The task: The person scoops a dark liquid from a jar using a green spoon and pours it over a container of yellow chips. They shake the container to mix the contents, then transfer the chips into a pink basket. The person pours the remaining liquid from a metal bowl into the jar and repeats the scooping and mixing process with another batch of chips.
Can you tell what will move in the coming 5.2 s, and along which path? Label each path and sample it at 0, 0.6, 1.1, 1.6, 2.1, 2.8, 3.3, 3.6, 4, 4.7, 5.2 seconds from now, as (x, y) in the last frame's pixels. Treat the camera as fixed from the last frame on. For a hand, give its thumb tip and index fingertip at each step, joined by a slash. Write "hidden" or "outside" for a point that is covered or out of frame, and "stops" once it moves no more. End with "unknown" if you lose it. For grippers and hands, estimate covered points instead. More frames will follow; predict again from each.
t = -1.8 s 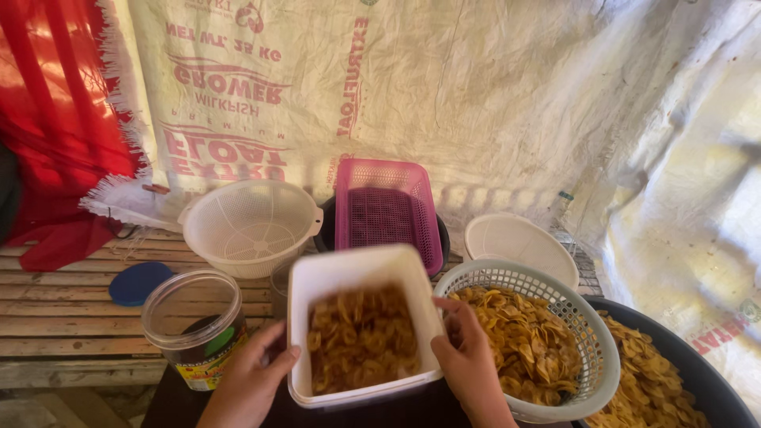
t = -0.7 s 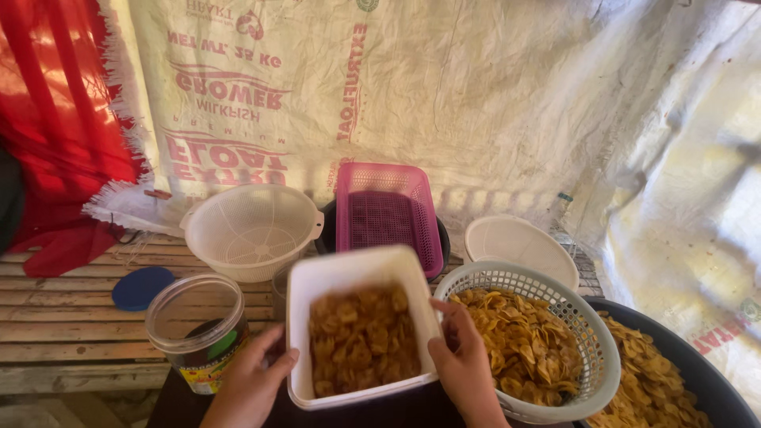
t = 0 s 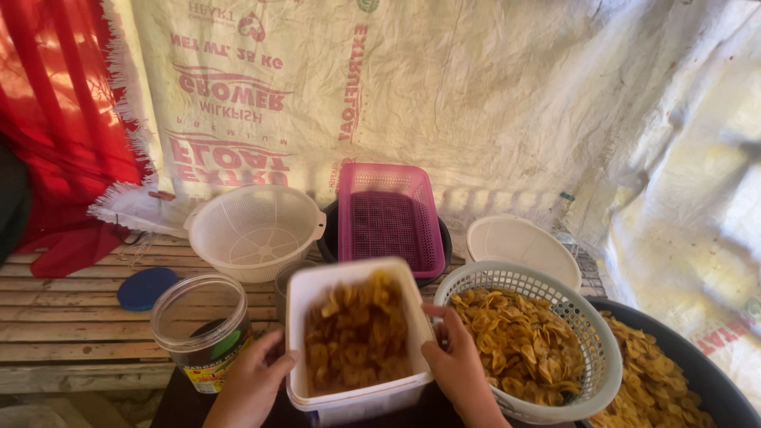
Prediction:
white square tub of chips: (358, 335) (358, 342) (358, 335) (362, 314) (364, 313) (361, 341) (359, 337) (358, 340) (362, 318) (358, 345) (356, 331)
right hand: (427, 345)/(424, 309) (426, 348)/(422, 314) (430, 346)/(426, 306) (436, 340)/(438, 302) (436, 338)/(440, 298) (430, 345)/(426, 311) (428, 347)/(425, 312) (429, 349)/(426, 311) (432, 345)/(435, 303) (424, 348)/(419, 315) (427, 348)/(427, 313)

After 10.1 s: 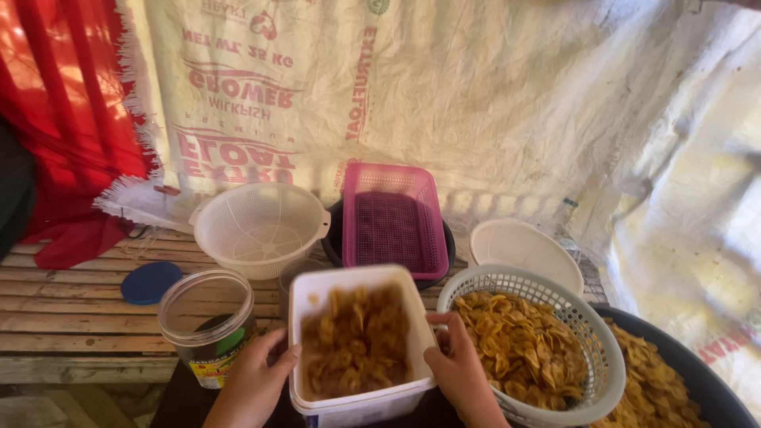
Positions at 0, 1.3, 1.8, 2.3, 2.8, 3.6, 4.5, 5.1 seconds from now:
white square tub of chips: (360, 341) (362, 321) (364, 318) (363, 326) (364, 334) (363, 336) (367, 321) (363, 336)
right hand: (428, 352)/(426, 320) (434, 349)/(437, 310) (435, 345)/(440, 305) (434, 345)/(436, 306) (434, 346)/(434, 309) (433, 346)/(432, 311) (437, 346)/(442, 306) (433, 351)/(431, 313)

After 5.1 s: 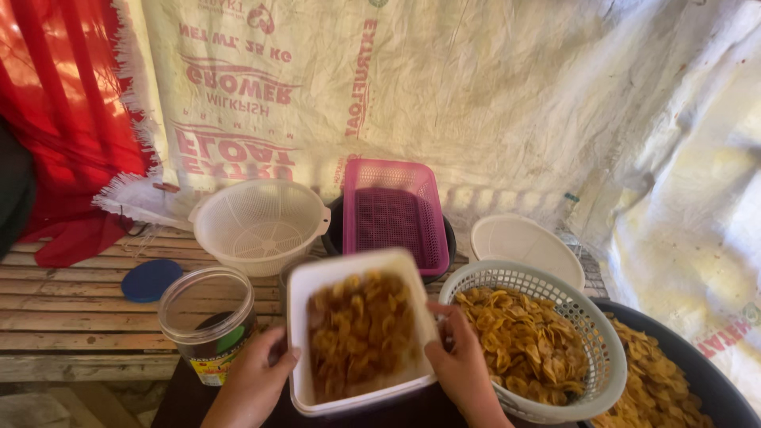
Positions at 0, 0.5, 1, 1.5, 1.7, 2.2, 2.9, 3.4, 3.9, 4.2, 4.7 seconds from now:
white square tub of chips: (361, 332) (362, 316) (363, 320) (360, 327) (360, 343) (358, 335) (361, 319) (358, 329) (362, 344) (362, 332) (361, 345)

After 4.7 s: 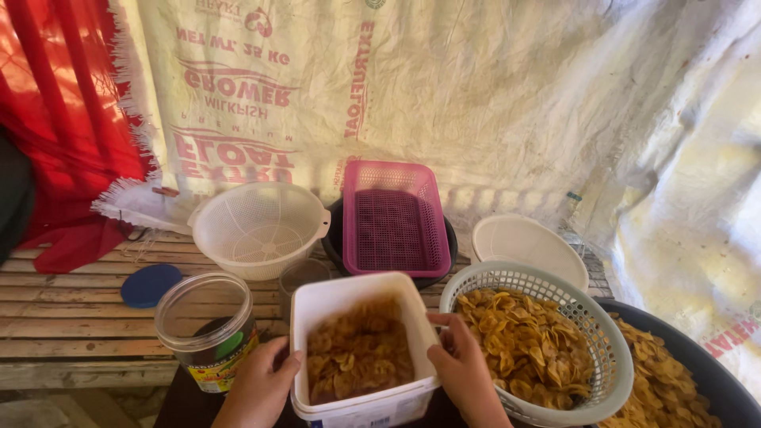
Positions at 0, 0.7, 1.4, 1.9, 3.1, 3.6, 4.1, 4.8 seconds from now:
white square tub of chips: (363, 347) (366, 317) (363, 338) (363, 346) (364, 316) (363, 328) (362, 342) (362, 322)
left hand: (303, 351)/(293, 342) (297, 346)/(291, 323) (298, 351)/(290, 333) (301, 352)/(297, 337) (293, 346)/(291, 318) (295, 348)/(288, 327) (298, 347)/(290, 334) (295, 347)/(294, 324)
right hand: (432, 349)/(428, 317) (437, 342)/(442, 304) (435, 347)/(433, 313) (432, 351)/(428, 317) (436, 341)/(442, 304) (434, 343)/(436, 308) (431, 346)/(428, 314) (436, 344)/(439, 310)

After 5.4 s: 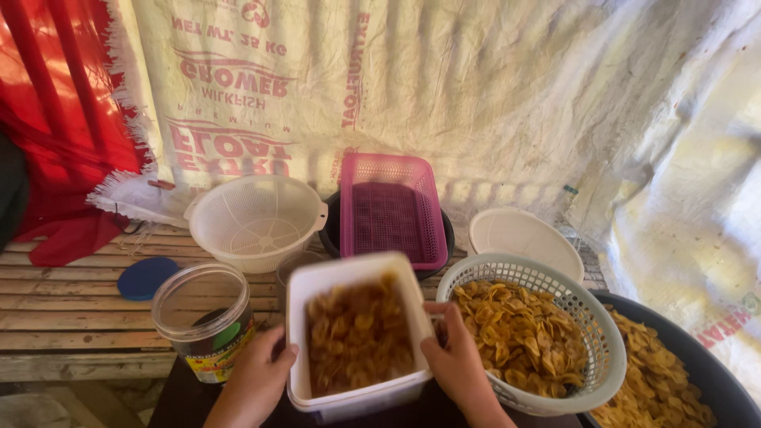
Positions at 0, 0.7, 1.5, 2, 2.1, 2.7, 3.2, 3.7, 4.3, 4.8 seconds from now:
white square tub of chips: (358, 333) (363, 309) (363, 318) (364, 323) (366, 307) (367, 322) (369, 311) (367, 306) (355, 351) (360, 351)
left hand: (297, 344)/(287, 327) (292, 337)/(288, 311) (292, 342)/(290, 317) (296, 337)/(293, 312) (291, 335)/(287, 307) (302, 343)/(295, 314) (300, 338)/(293, 309) (292, 331)/(287, 302) (288, 364)/(281, 346) (309, 331)/(294, 299)
right hand: (429, 344)/(427, 307) (434, 330)/(440, 299) (435, 335)/(442, 302) (436, 337)/(439, 308) (438, 335)/(447, 304) (440, 345)/(445, 314) (440, 339)/(448, 310) (438, 336)/(449, 306) (421, 354)/(427, 329) (582, 326)/(603, 319)

